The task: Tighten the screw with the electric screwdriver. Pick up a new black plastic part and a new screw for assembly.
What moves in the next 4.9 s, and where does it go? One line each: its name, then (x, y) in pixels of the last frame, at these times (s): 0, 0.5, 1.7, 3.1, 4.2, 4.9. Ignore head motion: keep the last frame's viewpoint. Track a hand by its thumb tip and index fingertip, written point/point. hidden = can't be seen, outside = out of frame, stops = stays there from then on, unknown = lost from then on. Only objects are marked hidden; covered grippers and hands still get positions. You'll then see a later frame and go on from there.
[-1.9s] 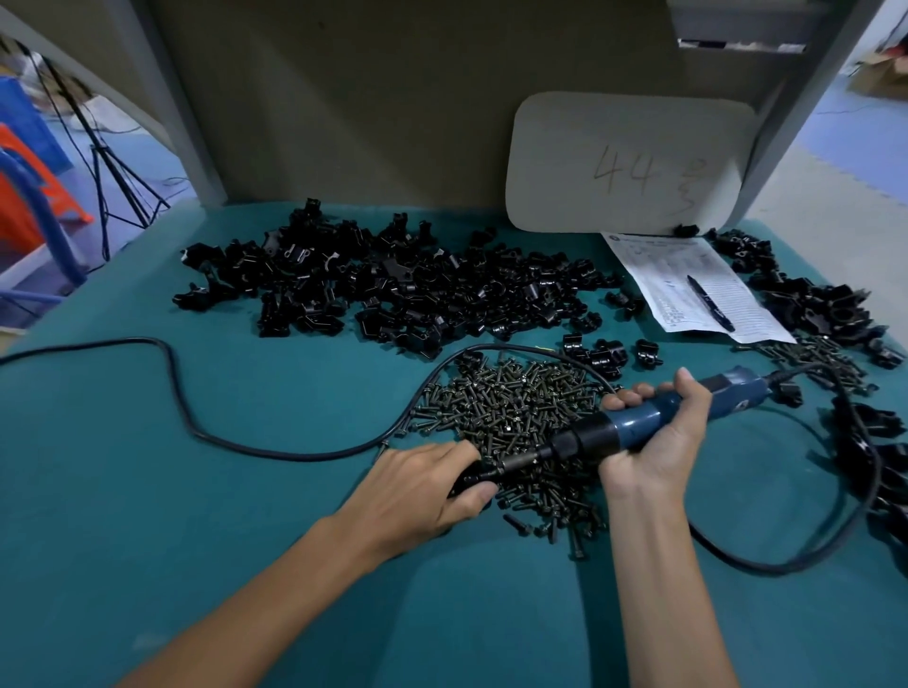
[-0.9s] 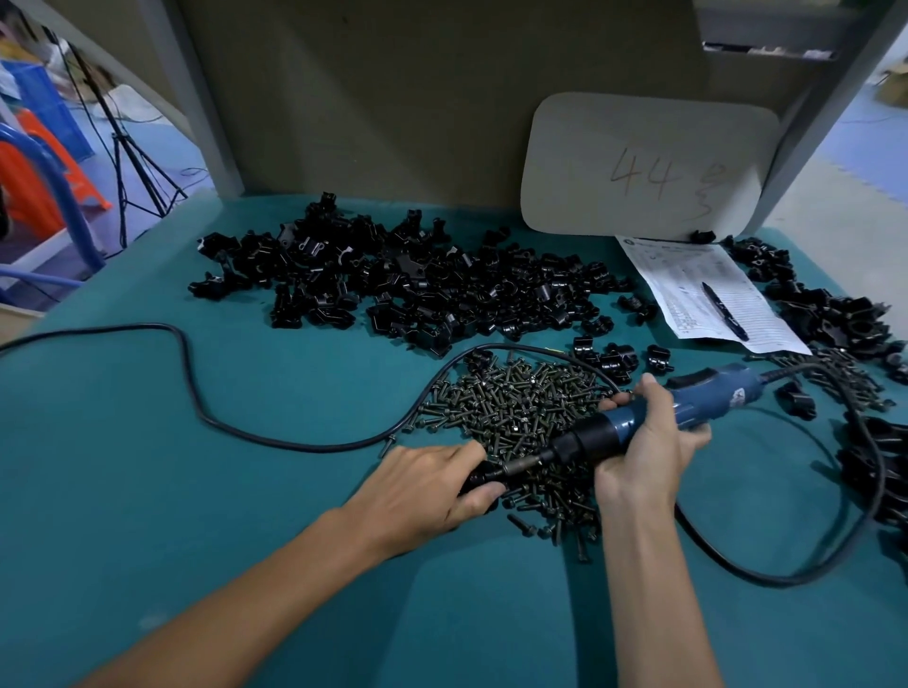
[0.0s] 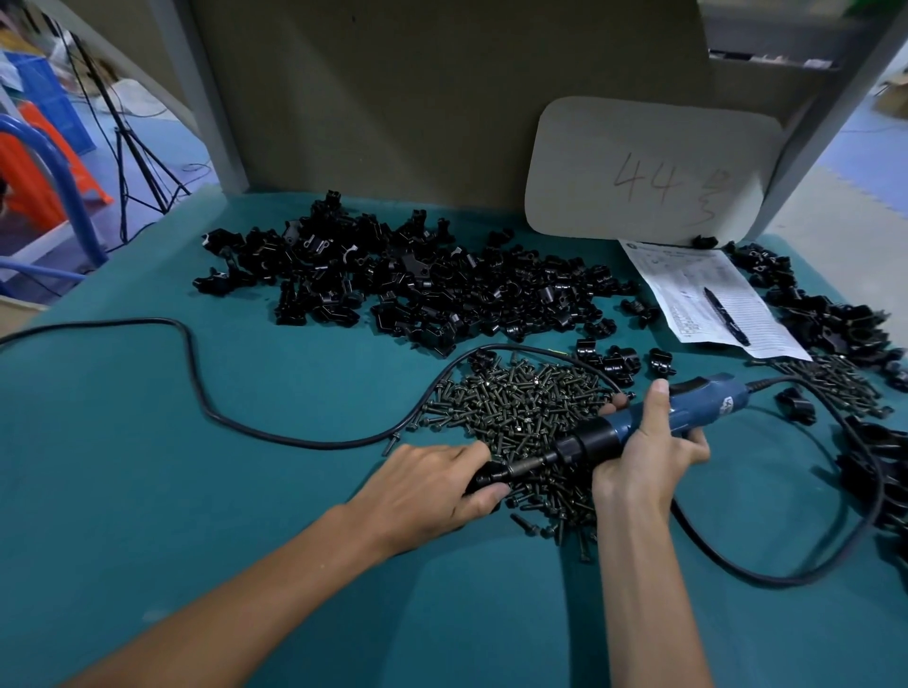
blue electric screwdriver: (641, 423) (651, 432) (649, 427) (651, 435) (730, 461) outside
black plastic bracket with screw: (485, 477) (486, 476) (487, 477) (487, 478) (453, 450) (494, 448)
left hand: (506, 484)/(472, 478) (504, 487)/(471, 476) (507, 487)/(472, 475) (508, 490)/(474, 473) (483, 457)/(470, 427) (523, 460)/(502, 412)
right hand: (657, 383)/(678, 413) (666, 390)/(669, 402) (677, 378)/(703, 397) (668, 398)/(697, 413) (676, 447)/(735, 419) (564, 474)/(546, 448)

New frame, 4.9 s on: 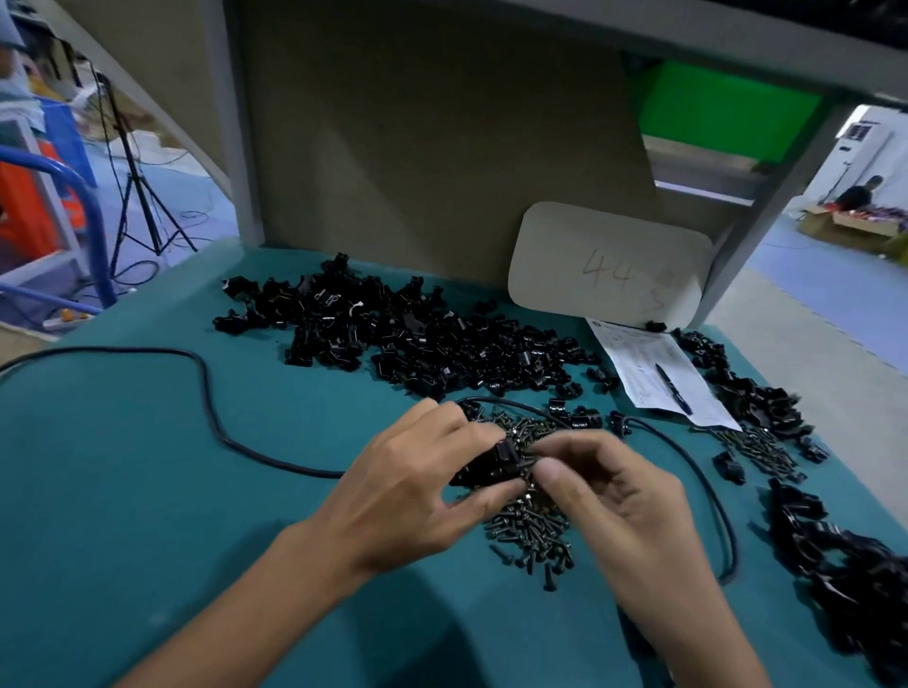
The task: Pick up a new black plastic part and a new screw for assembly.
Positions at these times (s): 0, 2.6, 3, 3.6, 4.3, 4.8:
blue electric screwdriver: (636, 631) (636, 631) (636, 631) (636, 631) (636, 631) (638, 550)
black plastic bracket with screw: (491, 462) hidden (546, 316) (566, 337) (553, 344) (459, 460)

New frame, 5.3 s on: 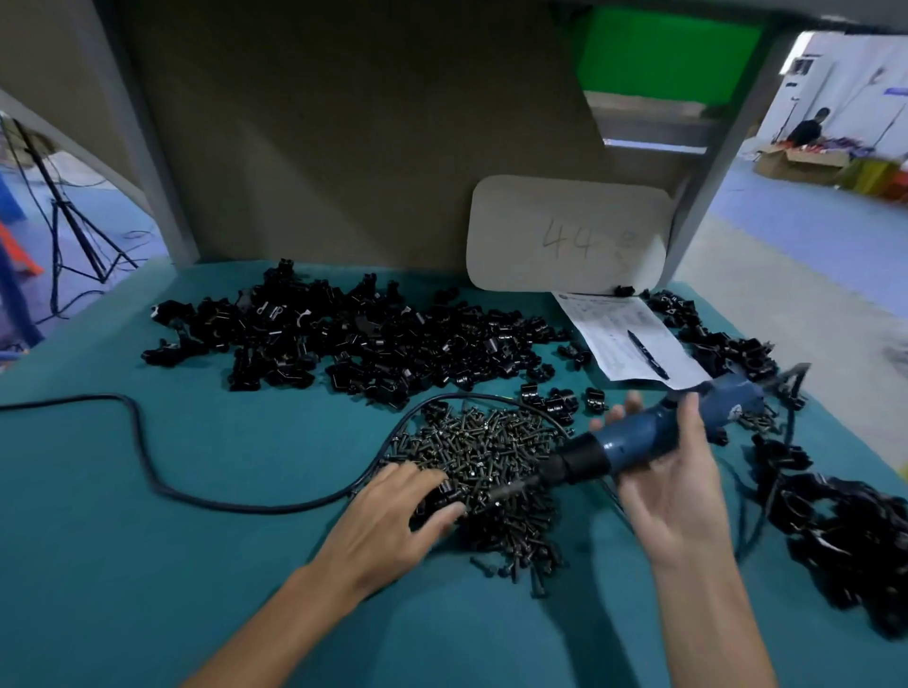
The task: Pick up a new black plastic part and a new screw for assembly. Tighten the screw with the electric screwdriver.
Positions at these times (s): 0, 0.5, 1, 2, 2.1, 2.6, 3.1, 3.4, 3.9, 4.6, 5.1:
blue electric screwdriver: (638, 437) (597, 449) (584, 446) (582, 447) (581, 447) (575, 452) (579, 450) (580, 452) (635, 438) (619, 438) (606, 445)
black plastic bracket with screw: (436, 505) (436, 508) (441, 511) (435, 509) (434, 510) (434, 508) (438, 506) (441, 509) (410, 503) (437, 524) (438, 526)
left hand: (461, 504)/(446, 476) (460, 508)/(446, 485) (462, 513)/(449, 493) (458, 510)/(443, 492) (458, 511)/(442, 496) (454, 508)/(438, 506) (457, 508)/(441, 506) (462, 516)/(443, 507) (431, 495)/(417, 506) (465, 515)/(448, 510) (462, 523)/(443, 513)
right hand: (681, 396)/(646, 395) (611, 400)/(606, 415) (583, 411)/(618, 419) (591, 415)/(602, 421) (588, 414)/(599, 419) (598, 414)/(588, 422) (581, 421)/(599, 420) (578, 425)/(619, 421) (657, 402)/(666, 402) (664, 394)/(635, 400) (628, 401)/(620, 410)

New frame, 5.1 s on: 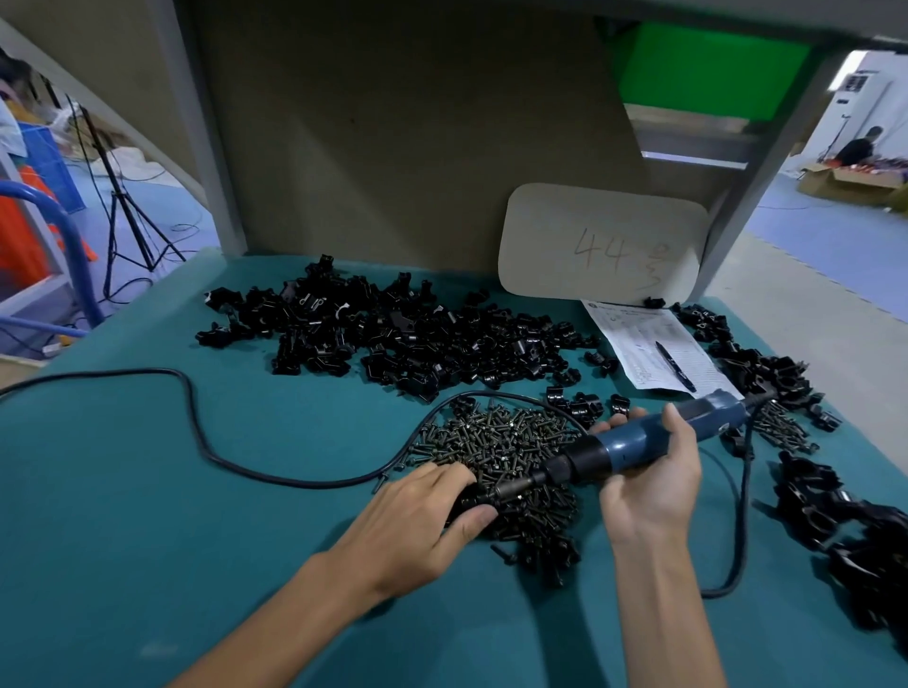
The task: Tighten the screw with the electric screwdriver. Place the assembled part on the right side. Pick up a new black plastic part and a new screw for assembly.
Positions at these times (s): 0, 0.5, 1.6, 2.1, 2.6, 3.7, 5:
blue electric screwdriver: (631, 444) (649, 440) (632, 523) (633, 521) (628, 531) stops
black plastic bracket with screw: (470, 501) (472, 492) (331, 435) (116, 453) (109, 471) stops
black plastic bracket: hidden hidden hidden hidden hidden (417, 379) (462, 387)
small black plastic clamp: hidden hidden (558, 399) (558, 399) (558, 394) (555, 369) (527, 393)
left hand: (490, 505)/(470, 496) (487, 491)/(476, 478) (344, 422)/(348, 437) (124, 449)/(116, 465) (238, 403)/(216, 401) (428, 340)/(430, 374) (502, 390)/(477, 374)
right hand: (655, 403)/(646, 412) (687, 394)/(669, 403) (598, 497)/(662, 468) (597, 494)/(666, 465) (570, 389)/(563, 377) (559, 361)/(544, 347) (526, 373)/(509, 371)

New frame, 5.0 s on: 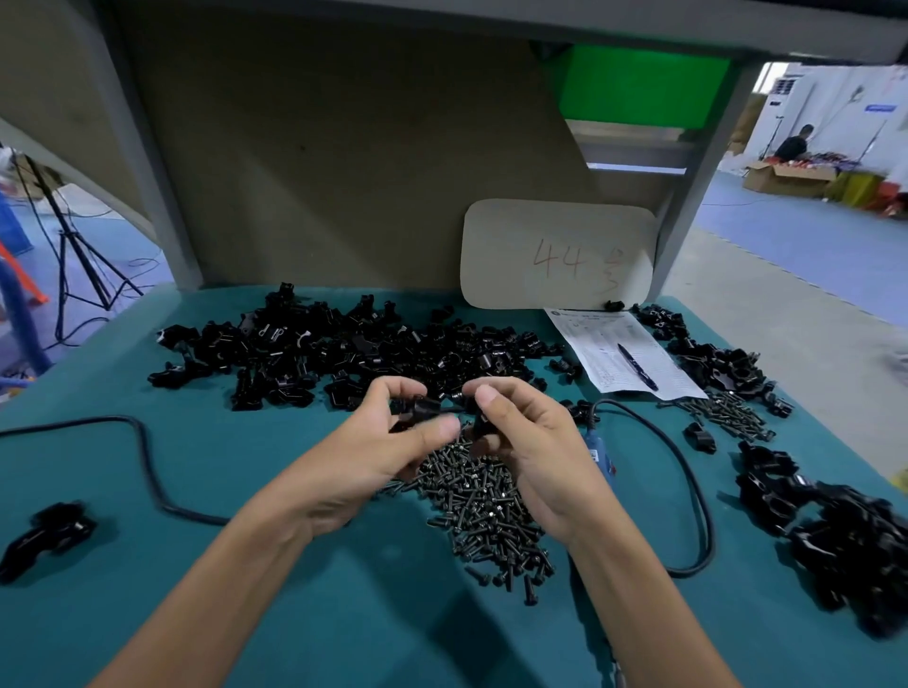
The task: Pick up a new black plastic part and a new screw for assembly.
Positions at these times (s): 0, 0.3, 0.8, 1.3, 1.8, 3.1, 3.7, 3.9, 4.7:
black plastic bracket: (417, 411) (435, 432) (420, 430) (434, 423) (401, 424) (438, 431) (435, 419) (447, 408) (446, 410)
small black plastic clamp: (480, 413) (479, 402) (478, 406) (474, 412) (381, 565) (464, 408) (466, 402) stops
left hand: (456, 411)/(434, 396) (444, 400)/(448, 428) (466, 442)/(465, 412) (464, 435)/(472, 412) (431, 423)/(418, 404) (473, 443)/(465, 384) (465, 417)/(465, 376) (466, 415)/(474, 375) (466, 419)/(470, 365)
right hand: (479, 392)/(463, 391) (480, 410)/(473, 371) (486, 404)/(478, 369) (475, 419)/(476, 378) (485, 439)/(479, 422) (474, 416)/(458, 386) (479, 402)/(465, 374) (477, 404)/(464, 388) (476, 400)/(464, 388)

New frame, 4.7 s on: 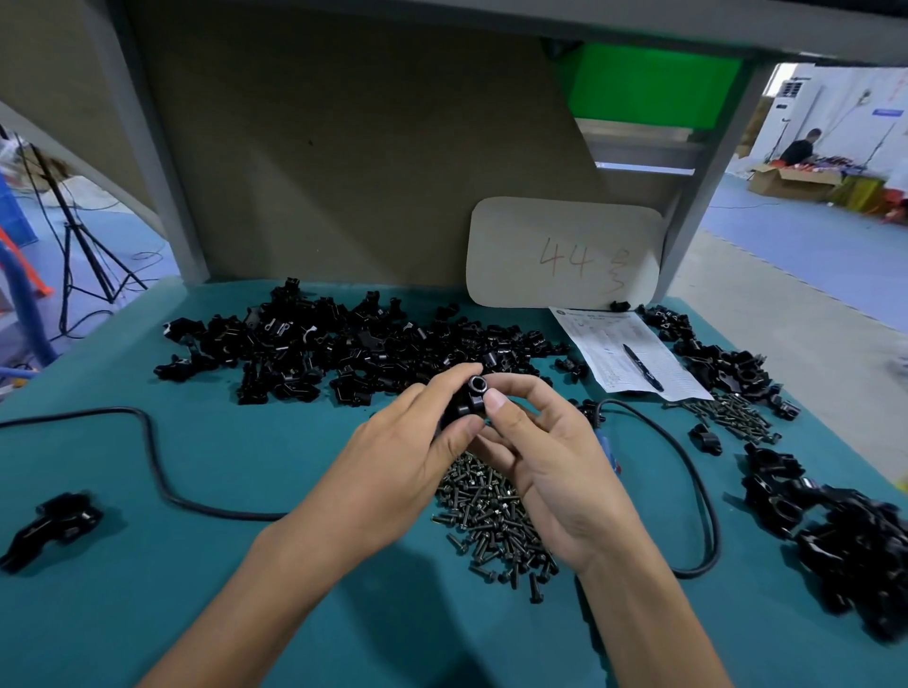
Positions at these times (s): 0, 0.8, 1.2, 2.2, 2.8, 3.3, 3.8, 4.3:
black plastic bracket: (457, 406) (458, 413) (457, 412) (459, 411) (457, 413) (424, 452) (416, 475) (418, 480)
left hand: (478, 414)/(481, 361) (482, 424)/(489, 381) (481, 423)/(488, 381) (483, 418)/(482, 376) (481, 419)/(480, 379) (437, 460)/(430, 433) (431, 480)/(422, 449) (433, 482)/(426, 452)
right hand: (488, 396)/(476, 384) (487, 403)/(484, 406) (487, 404)/(486, 402) (491, 404)/(489, 404) (490, 408)/(489, 409) (474, 482)/(468, 468) (490, 495)/(477, 477) (473, 469)/(468, 464)

